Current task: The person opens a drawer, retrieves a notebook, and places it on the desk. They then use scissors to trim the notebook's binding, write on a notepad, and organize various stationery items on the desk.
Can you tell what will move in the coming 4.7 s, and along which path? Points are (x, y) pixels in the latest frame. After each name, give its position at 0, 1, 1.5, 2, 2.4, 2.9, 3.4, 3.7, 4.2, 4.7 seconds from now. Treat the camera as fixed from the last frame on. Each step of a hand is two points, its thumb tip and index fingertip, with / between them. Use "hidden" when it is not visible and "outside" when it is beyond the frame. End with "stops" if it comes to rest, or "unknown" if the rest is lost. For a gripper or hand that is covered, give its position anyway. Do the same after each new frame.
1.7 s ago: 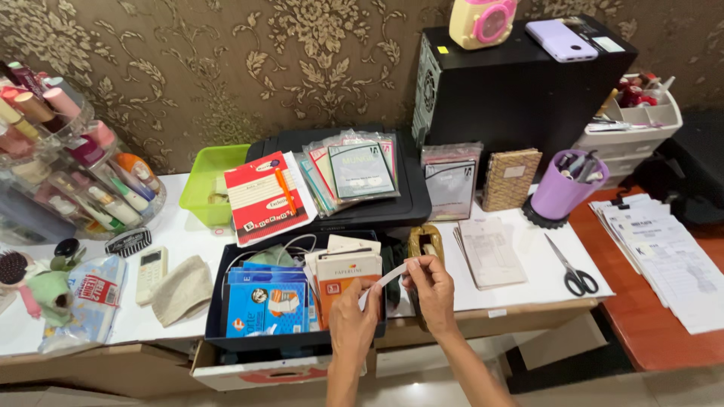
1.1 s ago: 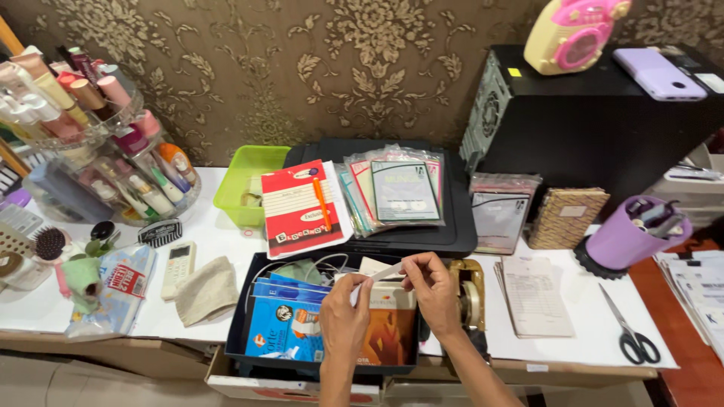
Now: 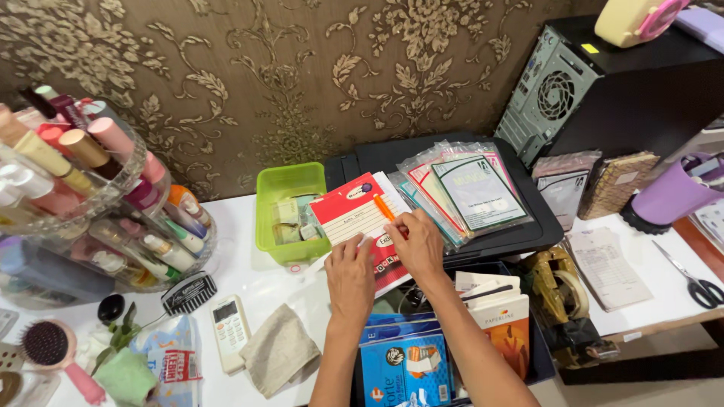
orange pen: (386, 210) (418, 218) (432, 212) (428, 212) (428, 212) (427, 213) (424, 212) (423, 214) stops
right hand: (386, 227)/(396, 228) (396, 215)/(403, 209) (399, 215)/(398, 213) (388, 221)/(388, 215) (387, 221)/(388, 214) (386, 221)/(388, 215) (385, 222)/(385, 215) stops

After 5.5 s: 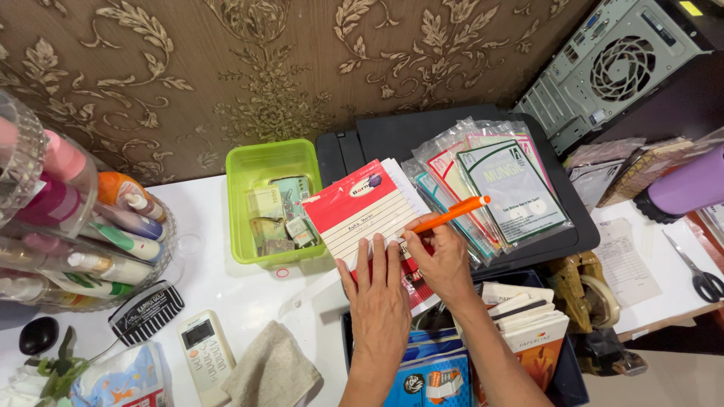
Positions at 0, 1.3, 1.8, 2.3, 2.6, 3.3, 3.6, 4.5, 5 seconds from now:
orange pen: (448, 216) (451, 216) (467, 216) (464, 221) (460, 220) (463, 218) (462, 201) (412, 214) (412, 214)
white paper strip: (336, 275) (336, 274) (338, 275) (335, 275) (335, 275) (335, 274) (335, 276) (375, 255) (373, 262)
left hand: (400, 287)/(390, 244) (401, 286)/(391, 243) (401, 286)/(391, 245) (401, 286)/(390, 245) (401, 286)/(390, 246) (402, 285)/(392, 244) (403, 288)/(394, 245) (373, 268)/(359, 240) (349, 282)/(346, 268)
right hand: (409, 232)/(411, 227) (411, 230)/(414, 225) (420, 227)/(422, 221) (418, 230)/(421, 225) (414, 232)/(417, 226) (418, 230)/(420, 226) (426, 228)/(428, 222) (418, 267)/(401, 246) (419, 276)/(407, 251)

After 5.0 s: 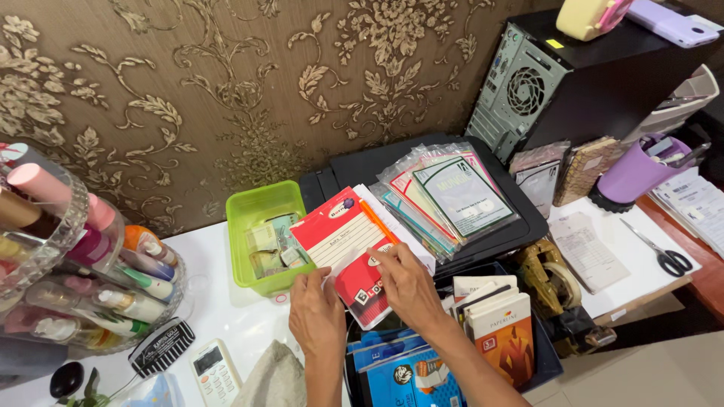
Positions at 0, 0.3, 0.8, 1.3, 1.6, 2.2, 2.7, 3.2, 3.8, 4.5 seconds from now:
black-handled scissors: (659, 251) (659, 251) (659, 251) (659, 251) (659, 251) (645, 250) (640, 252) (600, 216) (471, 288) (420, 335)
white paper strip: (346, 261) (375, 273) (462, 269) (570, 252) (617, 257) hidden hidden hidden (429, 264) (382, 287)
left hand: (330, 280)/(326, 270) (358, 281)/(355, 277) (453, 269)/(444, 270) (567, 256)/(559, 257) (614, 251)/(608, 256) (631, 251)/(630, 252) (626, 250)/(623, 245) (597, 242)/(591, 240) (426, 263)/(421, 260) (375, 285)/(373, 282)
right hand: (383, 267)/(371, 248) (398, 259)/(398, 239) (470, 252)/(469, 248) (575, 245)/(573, 242) (635, 242)/(631, 238) (650, 266)/(662, 259) (644, 269)/(656, 262) (602, 240)/(603, 235) (496, 293)/(461, 301) (419, 349)/(423, 362)

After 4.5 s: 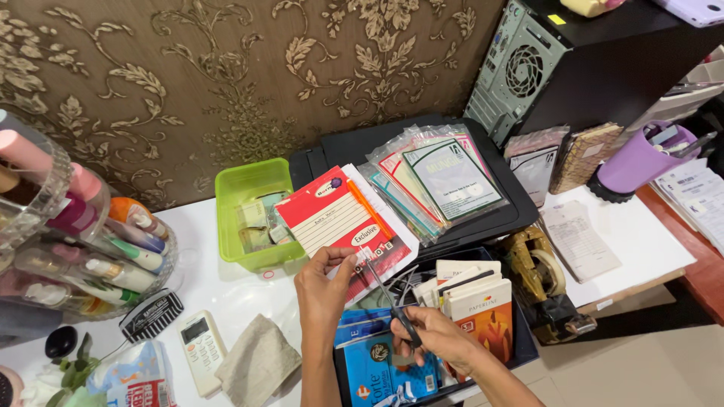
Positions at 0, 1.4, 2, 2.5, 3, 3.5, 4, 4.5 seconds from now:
black-handled scissors: (395, 308) (387, 295) (386, 292) (386, 292) (386, 298) (391, 208) (359, 191) (335, 205)
white paper strip: (358, 259) (359, 258) (358, 257) (354, 258) (336, 257) (323, 225) hidden hidden
left hand: (350, 256)/(349, 253) (354, 253)/(353, 252) (354, 254)/(353, 252) (353, 252)/(352, 252) (332, 248)/(332, 248) (322, 223)/(322, 202) (329, 217)/(304, 183) (314, 221)/(300, 189)
right hand: (393, 321)/(397, 334) (381, 307)/(392, 322) (380, 306)/(393, 322) (380, 304)/(393, 322) (382, 318)/(397, 328) (396, 231)/(398, 217) (371, 210)/(380, 202) (349, 225)/(360, 211)

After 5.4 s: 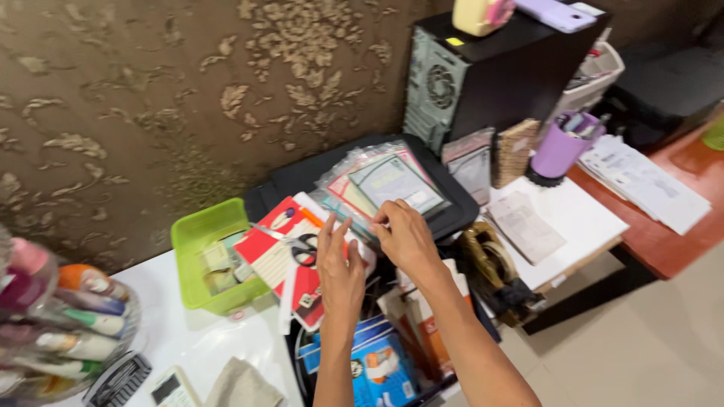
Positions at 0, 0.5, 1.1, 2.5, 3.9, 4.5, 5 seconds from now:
piece of clear tape: hidden hidden hidden (528, 301) (542, 306) (514, 299) (432, 287)
left hand: (353, 244)/(347, 219) (505, 311)/(491, 269) (531, 332)/(513, 287) (523, 316)/(519, 293) (532, 315)/(538, 298) (522, 304)/(515, 297) (444, 290)/(437, 286)
right hand: (372, 226)/(381, 222) (503, 272)/(516, 263) (517, 286)/(521, 287) (526, 305)/(537, 287) (555, 311)/(554, 305) (531, 307)/(528, 297) (445, 289)/(445, 284)

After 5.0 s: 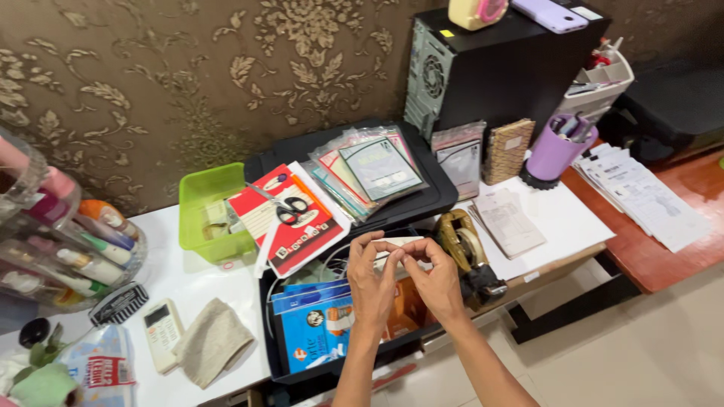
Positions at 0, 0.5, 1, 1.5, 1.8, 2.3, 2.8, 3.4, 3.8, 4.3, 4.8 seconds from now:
piece of clear tape: (390, 250) (320, 224) (302, 225) (303, 227) (300, 227) (298, 222) (302, 215) (338, 179) (353, 156) stops
left hand: (398, 252)/(393, 248) (323, 223)/(317, 221) (297, 225)/(292, 225) (300, 229)/(296, 231) (298, 230)/(293, 231) (295, 232)/(292, 229) (297, 219)/(292, 219) (331, 174)/(327, 175) (343, 151)/(339, 153) stops
right hand: (403, 255)/(404, 251) (334, 225)/(336, 224) (313, 230)/(326, 219) (309, 229)/(324, 217) (306, 231)/(320, 217) (312, 231)/(313, 216) (311, 223)/(323, 212) (345, 182)/(358, 176) (359, 162)/(367, 158) (361, 160)/(365, 156) (356, 160)/(365, 152)

